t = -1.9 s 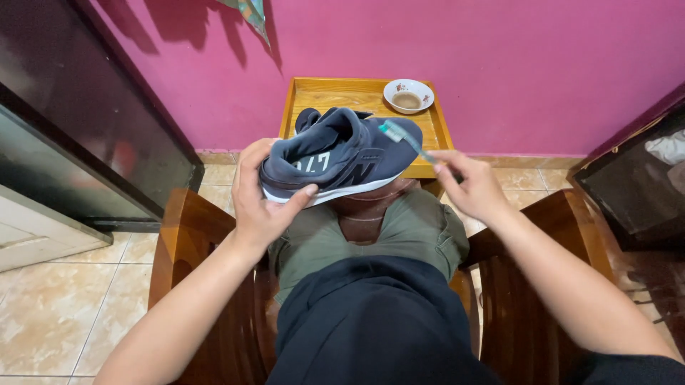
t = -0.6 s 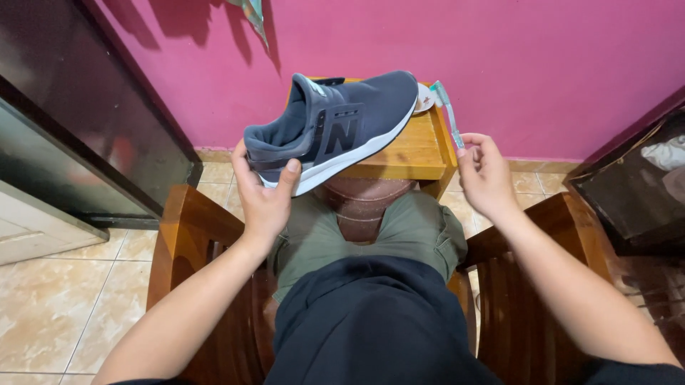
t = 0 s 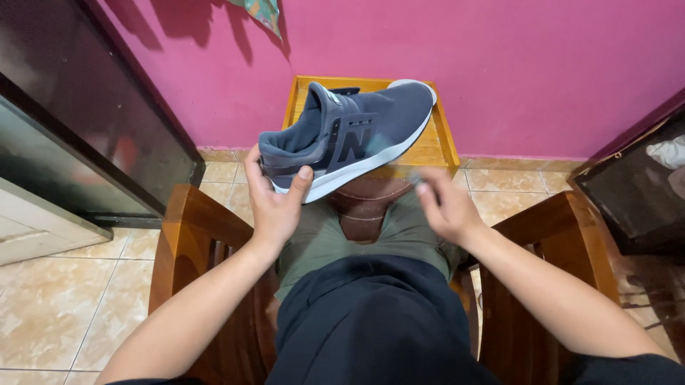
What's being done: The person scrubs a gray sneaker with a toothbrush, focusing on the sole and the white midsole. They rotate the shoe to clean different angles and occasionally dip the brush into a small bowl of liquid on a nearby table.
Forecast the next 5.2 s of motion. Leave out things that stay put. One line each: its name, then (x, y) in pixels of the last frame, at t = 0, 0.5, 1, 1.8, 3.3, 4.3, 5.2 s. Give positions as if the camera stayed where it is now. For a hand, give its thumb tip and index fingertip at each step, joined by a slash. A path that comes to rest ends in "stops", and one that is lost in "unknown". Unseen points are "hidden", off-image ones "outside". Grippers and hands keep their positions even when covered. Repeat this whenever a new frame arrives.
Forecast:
gray sneaker with white midsole: (347, 139) (356, 149) (352, 144) (382, 170) (353, 153) (352, 174) (346, 146)
teal toothbrush: (400, 167) (387, 177) (403, 172) (492, 123) (411, 155) (390, 181) (404, 187)
left hand: (313, 169)/(267, 140) (326, 178)/(282, 147) (311, 171)/(270, 143) (355, 216)/(299, 134) (359, 211)/(275, 134) (350, 224)/(329, 153) (329, 189)/(352, 171)
right hand: (421, 187)/(415, 170) (404, 197)/(400, 180) (421, 188)/(415, 174) (464, 159)/(459, 139) (416, 192)/(412, 165) (403, 205)/(397, 182) (427, 188)/(421, 177)

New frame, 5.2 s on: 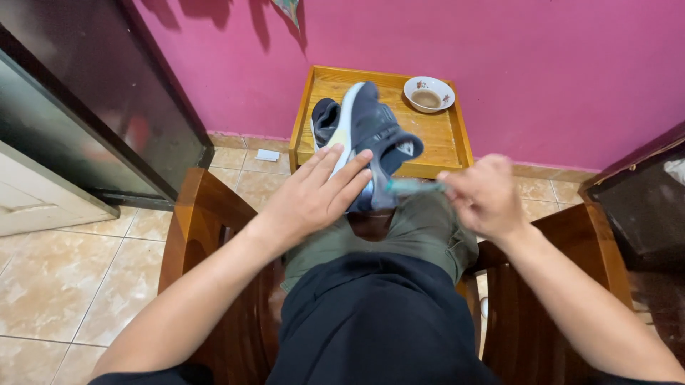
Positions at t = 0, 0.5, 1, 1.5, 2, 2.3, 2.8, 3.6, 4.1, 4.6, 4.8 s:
gray sneaker with white midsole: (370, 139) (402, 159) (409, 186) (414, 192) (413, 201) (396, 178) (405, 200) (400, 216) (403, 228) (405, 232) (405, 233)
teal toothbrush: (423, 186) (444, 177) (417, 195) (457, 144) (499, 124) (476, 147) (459, 168) (431, 203) (435, 207) (442, 189) (439, 197)
left hand: (349, 183)/(375, 166) (364, 208)/(389, 220) (367, 221)/(392, 245) (366, 227)/(384, 252) (364, 206)/(368, 223) (334, 181)/(315, 139) (382, 249)/(352, 143) (391, 254)/(387, 169) (394, 263)/(398, 176) stops
right hand: (447, 189)/(442, 177) (465, 179)/(457, 171) (450, 183)/(439, 176) (481, 153)/(471, 142) (512, 152)/(464, 161) (479, 154)/(423, 167) (409, 230)/(409, 233) (450, 191)/(450, 185) stops

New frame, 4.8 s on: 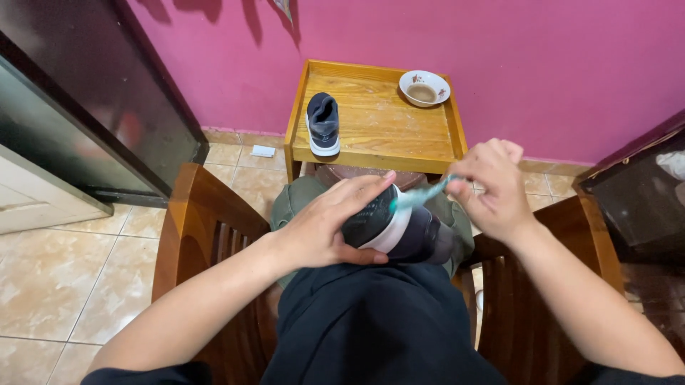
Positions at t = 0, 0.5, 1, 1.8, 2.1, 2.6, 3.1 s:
gray sneaker with white midsole: (400, 227) (401, 231) (400, 228) (386, 245) (384, 241) (362, 216) (365, 226)
teal toothbrush: (433, 190) (433, 194) (428, 219) (423, 197) (419, 203) (446, 154) (411, 201)
left hand: (390, 262)/(395, 172) (390, 269)/(399, 179) (393, 256)/(395, 167) (385, 241)/(394, 170) (384, 242)/(391, 170) (354, 199)/(357, 137) (361, 200)/(366, 150)
right hand: (445, 185)/(447, 178) (443, 193)/(442, 187) (446, 203)/(444, 187) (439, 190)/(441, 175) (435, 193)/(436, 178) (468, 154)/(465, 142) (442, 185)/(439, 178)

